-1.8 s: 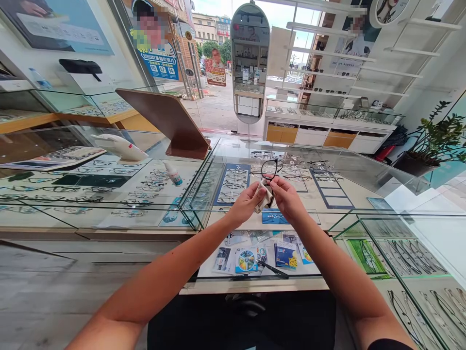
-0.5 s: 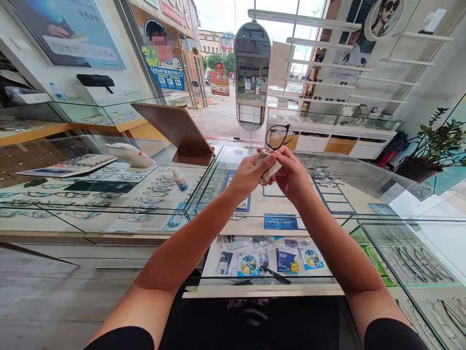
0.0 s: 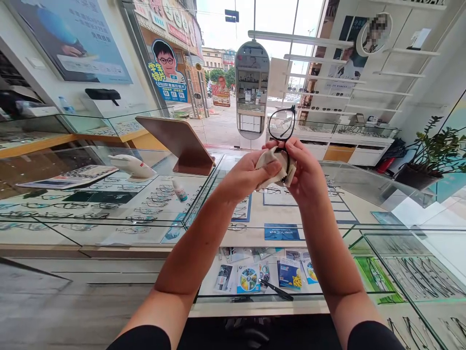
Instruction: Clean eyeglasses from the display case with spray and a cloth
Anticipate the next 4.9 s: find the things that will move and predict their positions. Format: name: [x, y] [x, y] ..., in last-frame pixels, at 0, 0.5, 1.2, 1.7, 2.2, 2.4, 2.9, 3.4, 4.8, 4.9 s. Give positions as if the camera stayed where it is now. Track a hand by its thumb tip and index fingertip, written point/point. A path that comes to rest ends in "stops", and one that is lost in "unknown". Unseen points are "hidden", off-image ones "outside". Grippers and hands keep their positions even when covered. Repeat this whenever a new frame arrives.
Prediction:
black round-frame eyeglasses: [280, 142] [282, 139] [286, 149] [294, 155] [298, 162] [293, 164] [289, 169] [296, 169] [274, 181] [268, 184]
beige cleaning cloth: [275, 166] [275, 162] [277, 176] [285, 186] [290, 191] [284, 191] [281, 198] [285, 194] [256, 168] [253, 168]
left hand: [288, 164]/[282, 165] [284, 140]/[284, 151] [302, 182]/[291, 176] [314, 183]/[293, 183] [323, 205]/[299, 190] [317, 211]/[298, 191] [310, 210]/[291, 198] [296, 177]/[285, 200] [249, 134]/[262, 155] [250, 139]/[260, 159]
right hand: [285, 141]/[285, 151] [280, 138]/[281, 150] [289, 149]/[288, 160] [295, 154]/[297, 165] [304, 163]/[306, 176] [298, 166]/[299, 175] [294, 171]/[296, 180] [297, 171]/[301, 184] [277, 178]/[282, 189] [271, 181]/[275, 192]

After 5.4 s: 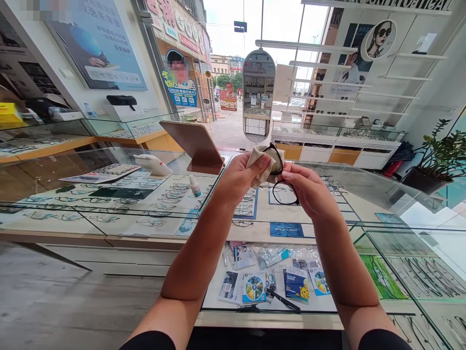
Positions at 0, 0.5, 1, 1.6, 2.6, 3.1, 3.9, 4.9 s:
black round-frame eyeglasses: [280, 177] [280, 177] [272, 181] [276, 175] [278, 178] [275, 182] [276, 181] [293, 158]
beige cleaning cloth: [262, 163] [264, 165] [262, 161] [263, 161] [263, 166] [265, 167] [265, 166] [268, 172]
left hand: [274, 156]/[271, 164] [285, 175]/[278, 161] [278, 150]/[271, 163] [270, 148]/[276, 157] [276, 165]/[271, 163] [273, 149]/[265, 170] [268, 147]/[264, 166] [274, 156]/[274, 170]
right hand: [280, 173]/[282, 181] [281, 172]/[279, 178] [269, 177]/[270, 186] [277, 172]/[272, 179] [279, 172]/[278, 184] [272, 174]/[272, 188] [274, 174]/[272, 186] [298, 153]/[293, 158]

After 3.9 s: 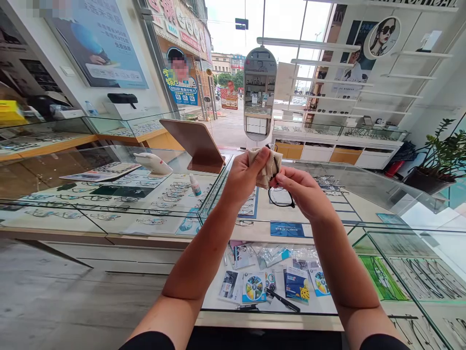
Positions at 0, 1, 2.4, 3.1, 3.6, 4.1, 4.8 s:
black round-frame eyeglasses: [277, 181] [294, 158] [295, 167] [280, 143] stops
beige cleaning cloth: [267, 165] [269, 171] [255, 168] [238, 157] [238, 156] [240, 157] [244, 159]
left hand: [269, 146]/[265, 166] [275, 155]/[275, 169] [287, 187]/[277, 147] [267, 161]/[251, 127] [264, 158]/[253, 130] [268, 160]/[254, 128] [272, 161]/[256, 127]
right hand: [275, 174]/[273, 186] [300, 153]/[294, 157] [306, 165]/[299, 166] [296, 162]/[308, 138] [301, 159]/[313, 135] [299, 159]/[306, 137] [298, 159]/[300, 141]

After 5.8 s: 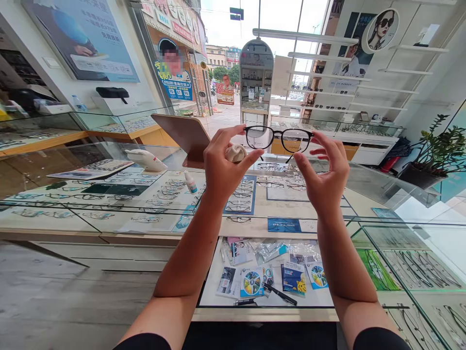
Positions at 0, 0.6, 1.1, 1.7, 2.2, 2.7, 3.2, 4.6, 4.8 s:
left hand: [263, 152]/[249, 129] [263, 152]/[249, 130] [264, 153]/[249, 132] [264, 156]/[244, 132] [272, 157]/[247, 134] [266, 155]/[245, 126] [265, 151]/[242, 123] [262, 151]/[236, 123] [264, 153]/[236, 123]
right hand: [295, 155]/[308, 131] [296, 156]/[309, 131] [296, 154]/[308, 130] [296, 156]/[301, 134] [295, 156]/[298, 136] [295, 156]/[304, 132] [293, 158]/[310, 129] stops

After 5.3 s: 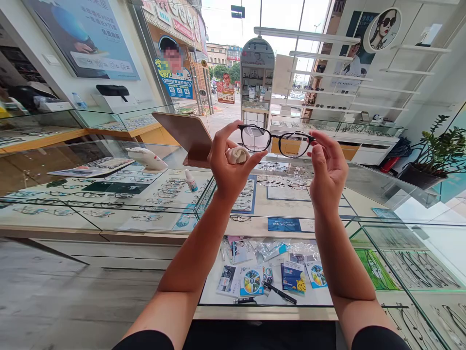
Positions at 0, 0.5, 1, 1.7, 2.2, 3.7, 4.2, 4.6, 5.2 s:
black round-frame eyeglasses: [275, 139] [272, 136] [283, 141] [280, 140] [282, 143] [286, 161] [284, 164] [282, 154] [269, 148]
beige cleaning cloth: [237, 155] [236, 153] [242, 158] [243, 154] [245, 155] [255, 164] [253, 165] [249, 158] [249, 156]
left hand: [268, 156]/[239, 126] [265, 150]/[239, 125] [274, 163]/[245, 125] [273, 160]/[247, 129] [274, 158]/[253, 131] [284, 171]/[271, 138] [282, 177]/[269, 141] [278, 155]/[267, 159] [277, 151]/[267, 155]
right hand: [315, 149]/[309, 131] [314, 148]/[306, 137] [318, 144]/[308, 137] [311, 147]/[307, 143] [314, 148]/[308, 141] [289, 160]/[286, 165] [287, 162]/[280, 167] [286, 156]/[282, 158] [274, 162]/[266, 155]

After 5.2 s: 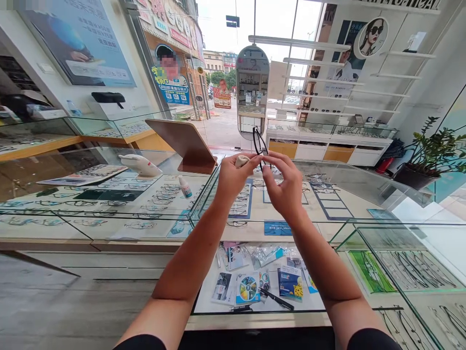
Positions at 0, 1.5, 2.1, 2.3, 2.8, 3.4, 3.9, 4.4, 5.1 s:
black round-frame eyeglasses: [261, 154] [268, 172] hidden hidden hidden hidden hidden hidden hidden
beige cleaning cloth: [242, 161] hidden hidden hidden hidden [256, 185] [249, 203] [251, 210] [254, 200]
thin purple-frame eyeglasses: hidden hidden hidden hidden [276, 162] [267, 187] [262, 199] [262, 200] [271, 192]
left hand: [268, 157]/[259, 160] [265, 175]/[263, 176] [266, 170]/[263, 170] [266, 171]/[264, 171] [274, 163]/[271, 164] [272, 185]/[263, 187] [264, 199]/[259, 202] [263, 208]/[261, 204] [274, 198]/[269, 195]
right hand: [265, 167]/[258, 161] [260, 215]/[266, 223] [260, 215]/[266, 225] [260, 215]/[266, 224] [261, 214]/[266, 222] [266, 211]/[272, 220] [263, 205]/[265, 208] [263, 206]/[264, 212] [272, 198]/[271, 203]

